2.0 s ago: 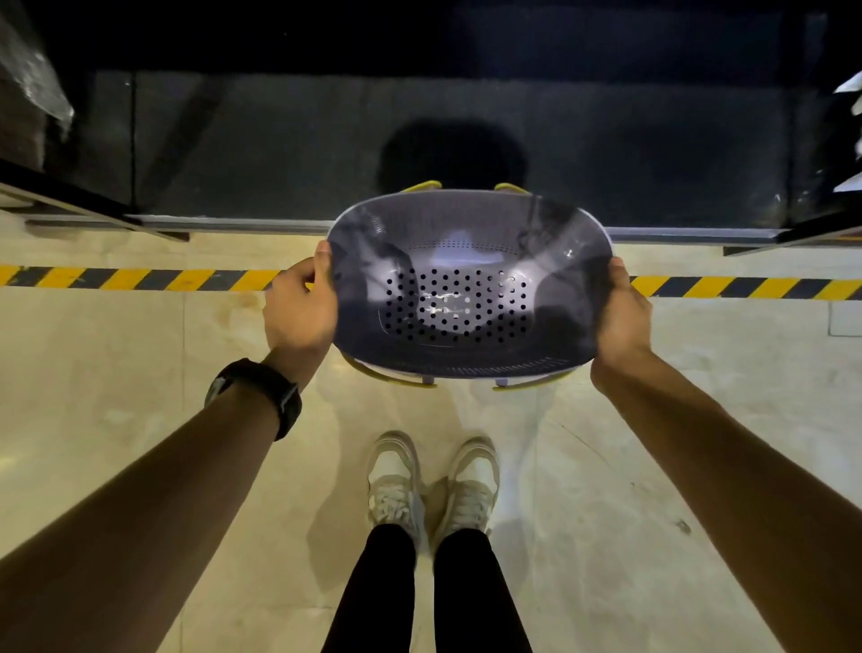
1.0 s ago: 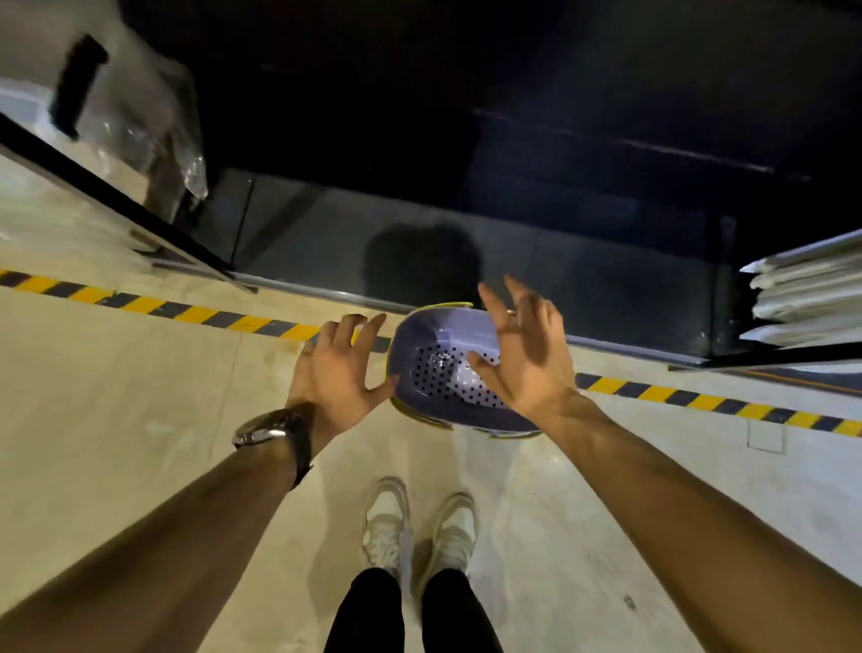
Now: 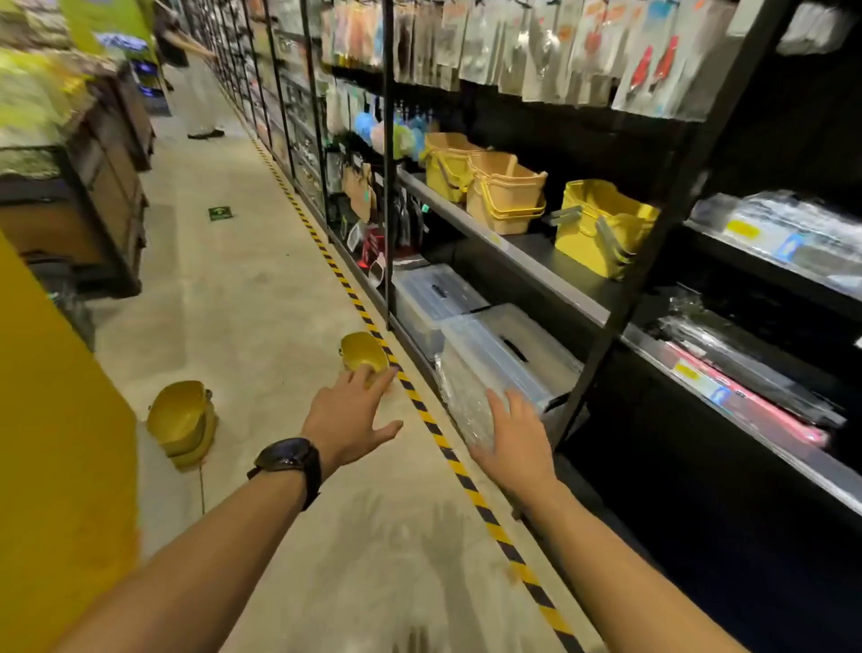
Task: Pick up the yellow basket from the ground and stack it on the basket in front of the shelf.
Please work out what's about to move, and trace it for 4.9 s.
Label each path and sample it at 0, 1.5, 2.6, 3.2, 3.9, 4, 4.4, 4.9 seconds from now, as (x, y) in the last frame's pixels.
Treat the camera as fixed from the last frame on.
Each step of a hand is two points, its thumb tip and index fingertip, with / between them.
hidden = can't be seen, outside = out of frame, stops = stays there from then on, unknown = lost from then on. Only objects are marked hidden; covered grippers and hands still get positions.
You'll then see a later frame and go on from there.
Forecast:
yellow basket with grey handles: (364, 353) (364, 353) (364, 353) (364, 353) (362, 355) (362, 355) (362, 346) (373, 304)
left hand: (402, 418)/(395, 363) (282, 241)/(285, 225) (348, 263)/(358, 260) (348, 325)/(359, 318) (360, 333)/(359, 340) (360, 332)/(358, 341) (362, 320)/(354, 332) (369, 277)/(366, 290)
right hand: (463, 442)/(487, 389) (328, 272)/(351, 258) (359, 285)/(381, 286) (359, 348)/(379, 350) (381, 366)/(378, 371) (382, 370)/(375, 368) (380, 365)/(369, 363) (396, 319)/(392, 329)

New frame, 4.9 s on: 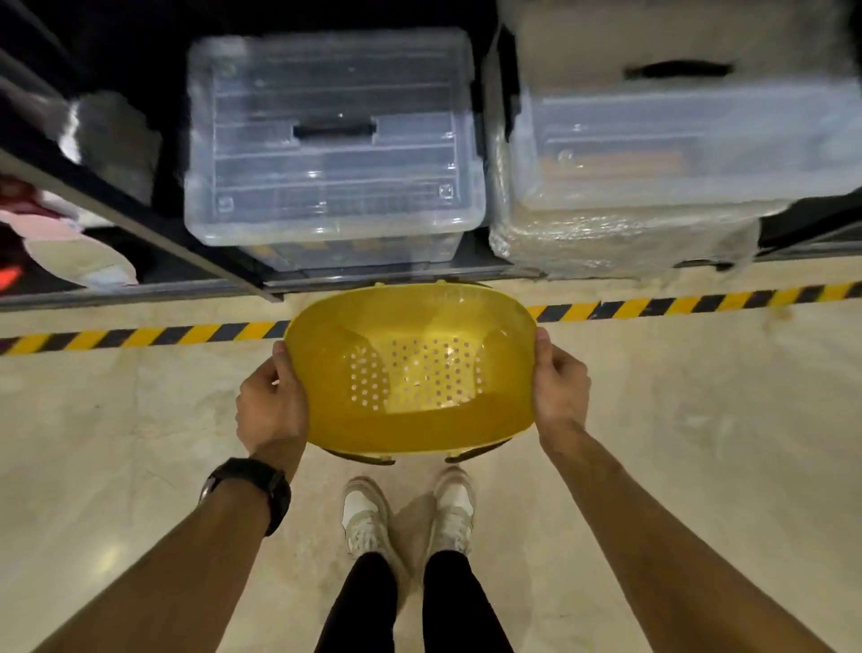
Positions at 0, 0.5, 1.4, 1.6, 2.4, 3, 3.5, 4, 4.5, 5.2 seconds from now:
yellow basket with grey handles: (412, 369) (565, 378) hidden hidden hidden hidden outside outside outside outside
left hand: (275, 340)/(298, 358) (252, 206)/(325, 291) unknown
right hand: (548, 328)/(526, 342) outside/(858, 413) unknown

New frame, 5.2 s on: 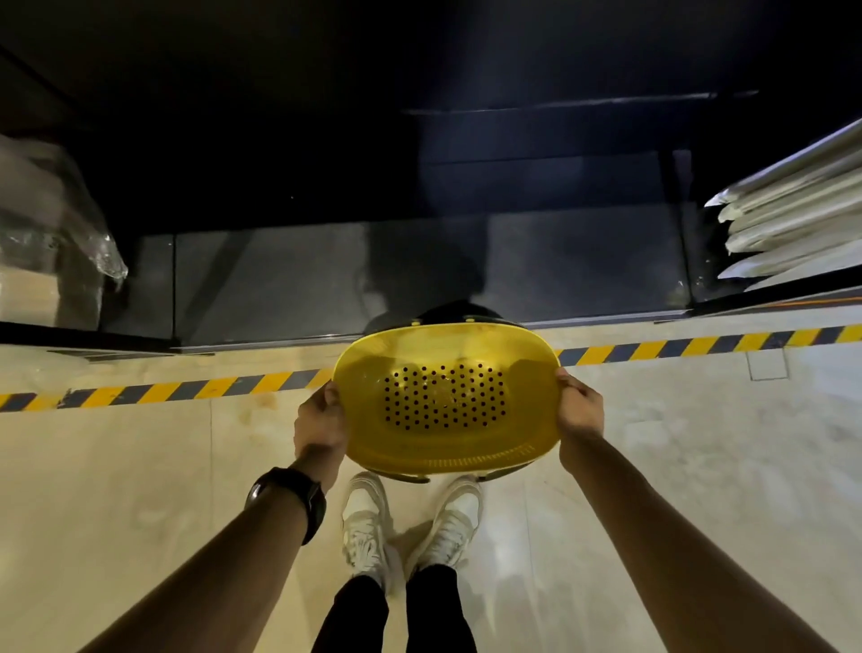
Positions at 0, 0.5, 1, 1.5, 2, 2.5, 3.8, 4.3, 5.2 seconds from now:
yellow basket with grey handles: (446, 399) (404, 417) stops
left hand: (326, 381)/(346, 394) (302, 413)/(268, 356) unknown
right hand: (563, 370)/(547, 375) (421, 401)/(441, 303) unknown

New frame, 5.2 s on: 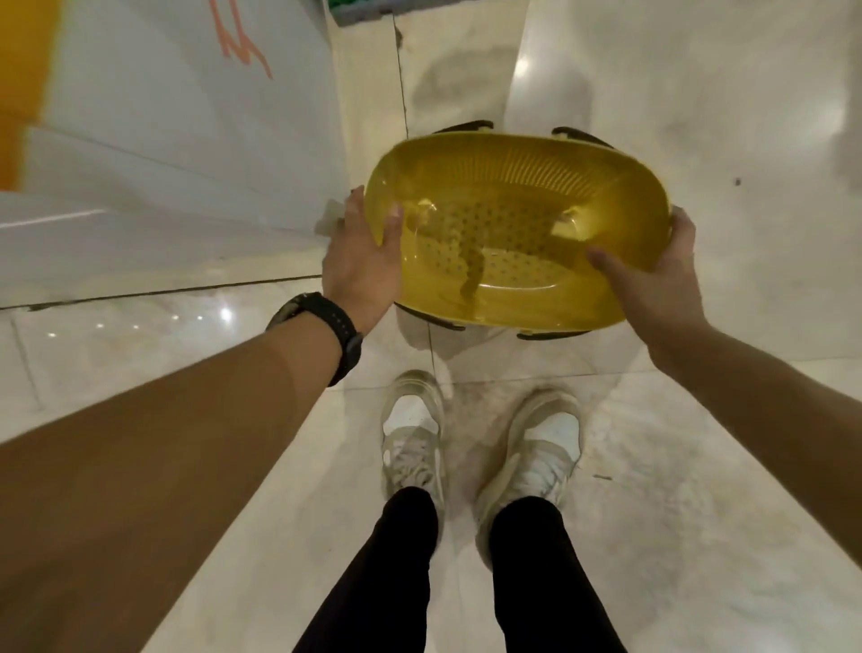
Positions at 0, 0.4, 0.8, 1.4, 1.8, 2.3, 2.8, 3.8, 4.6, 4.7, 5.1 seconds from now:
yellow basket with grey handles: (516, 232) (526, 229) (558, 250) hidden hidden hidden hidden hidden outside outside outside
left hand: (398, 204)/(376, 194) (355, 194)/(391, 225) (137, 167)/(259, 244) unknown
right hand: (595, 244)/(661, 208) (699, 216)/(668, 231) outside unknown

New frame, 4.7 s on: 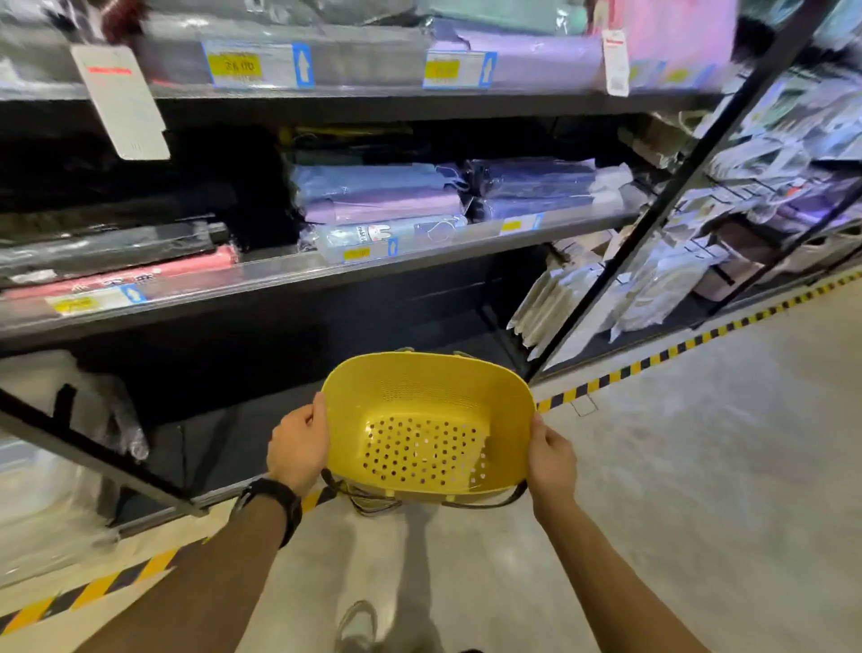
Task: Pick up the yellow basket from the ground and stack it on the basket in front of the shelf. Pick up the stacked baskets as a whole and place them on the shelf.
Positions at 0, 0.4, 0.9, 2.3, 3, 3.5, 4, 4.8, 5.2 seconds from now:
purple basket with yellow handles: (395, 457) (395, 457) (395, 457) (395, 457) (395, 457) (395, 457) (403, 446) (398, 431) (416, 418)
yellow basket with grey handles: (403, 431) (403, 431) (403, 431) (403, 431) (403, 431) (403, 431) (407, 444) (405, 434) (423, 428)
yellow basket with grey handles: (427, 425) (421, 390) (406, 421) (403, 430) (403, 430) (406, 420) (409, 410) hidden hidden
stack of purple and yellow baskets: (373, 504) (373, 504) (373, 504) (373, 504) (373, 504) (373, 504) (404, 482) (401, 474) (412, 468)
left hand: (318, 392)/(332, 431) (341, 368)/(354, 406) (341, 416)/(359, 442) (344, 494)/(322, 490) (377, 525)/(337, 506) (386, 511)/(356, 490) (394, 513)/(366, 487) (388, 505)/(360, 483) (396, 499)/(369, 475)
right hand: (540, 414)/(516, 433) (510, 347)/(498, 370) (468, 373)/(460, 386) (486, 444)/(491, 426) (439, 498)/(447, 455) (429, 491)/(437, 459) (428, 501)/(433, 462) (424, 493)/(428, 462) (432, 491)/(438, 461)

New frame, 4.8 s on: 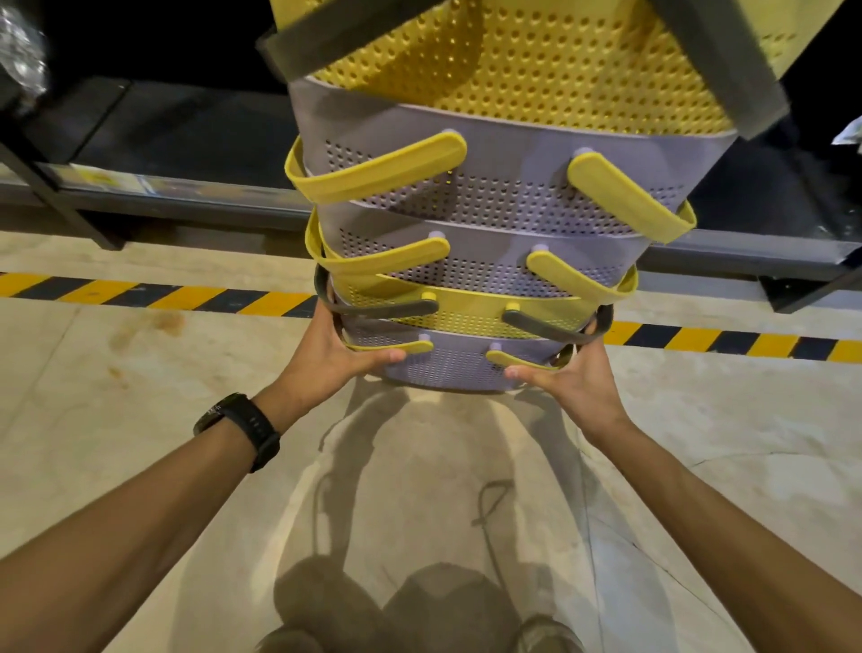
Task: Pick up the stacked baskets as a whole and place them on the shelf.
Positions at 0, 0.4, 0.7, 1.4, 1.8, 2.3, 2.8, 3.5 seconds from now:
purple basket with yellow handles: (498, 175) (588, 105) outside outside outside outside outside outside
yellow basket with grey handles: (525, 61) outside outside outside outside outside outside outside
stack of purple and yellow baskets: (465, 312) (500, 294) (529, 230) (573, 32) outside outside (499, 39) (498, 52)
left hand: (403, 351)/(362, 281) (420, 331)/(377, 249) (437, 298)/(390, 214) (470, 129)/(405, 35) outside (441, 51)/(404, 0) (435, 105)/(402, 57) (433, 135)/(388, 58)
right hand: (504, 368)/(546, 296) (533, 363)/(583, 290) (581, 322)/(642, 236) (614, 162)/(675, 76) (608, 29)/outside (549, 62)/outside (537, 110)/(585, 54) (534, 126)/(589, 72)

